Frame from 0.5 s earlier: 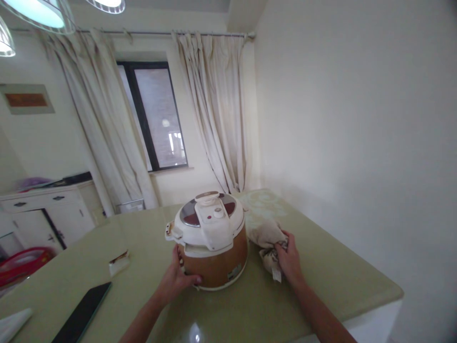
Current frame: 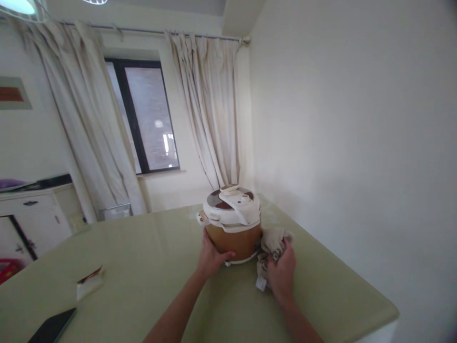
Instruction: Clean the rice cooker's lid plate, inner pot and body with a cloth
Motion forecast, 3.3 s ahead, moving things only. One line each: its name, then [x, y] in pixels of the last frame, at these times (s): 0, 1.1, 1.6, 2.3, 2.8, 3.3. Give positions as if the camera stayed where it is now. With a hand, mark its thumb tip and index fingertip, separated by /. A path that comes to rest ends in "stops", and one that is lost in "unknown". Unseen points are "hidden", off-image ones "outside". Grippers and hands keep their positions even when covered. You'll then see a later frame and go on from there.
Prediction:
gold rice cooker body: [234, 239] [240, 228] stops
left hand: [233, 252]/[204, 226] [224, 245]/[216, 237] [231, 257]/[226, 261] [225, 255]/[230, 265] [222, 257]/[231, 276] [216, 265]/[221, 253]
right hand: [272, 254]/[283, 238] [265, 252]/[274, 241] [264, 255]/[275, 243] [262, 260]/[274, 241] [264, 258]/[272, 241] [261, 260]/[268, 241]

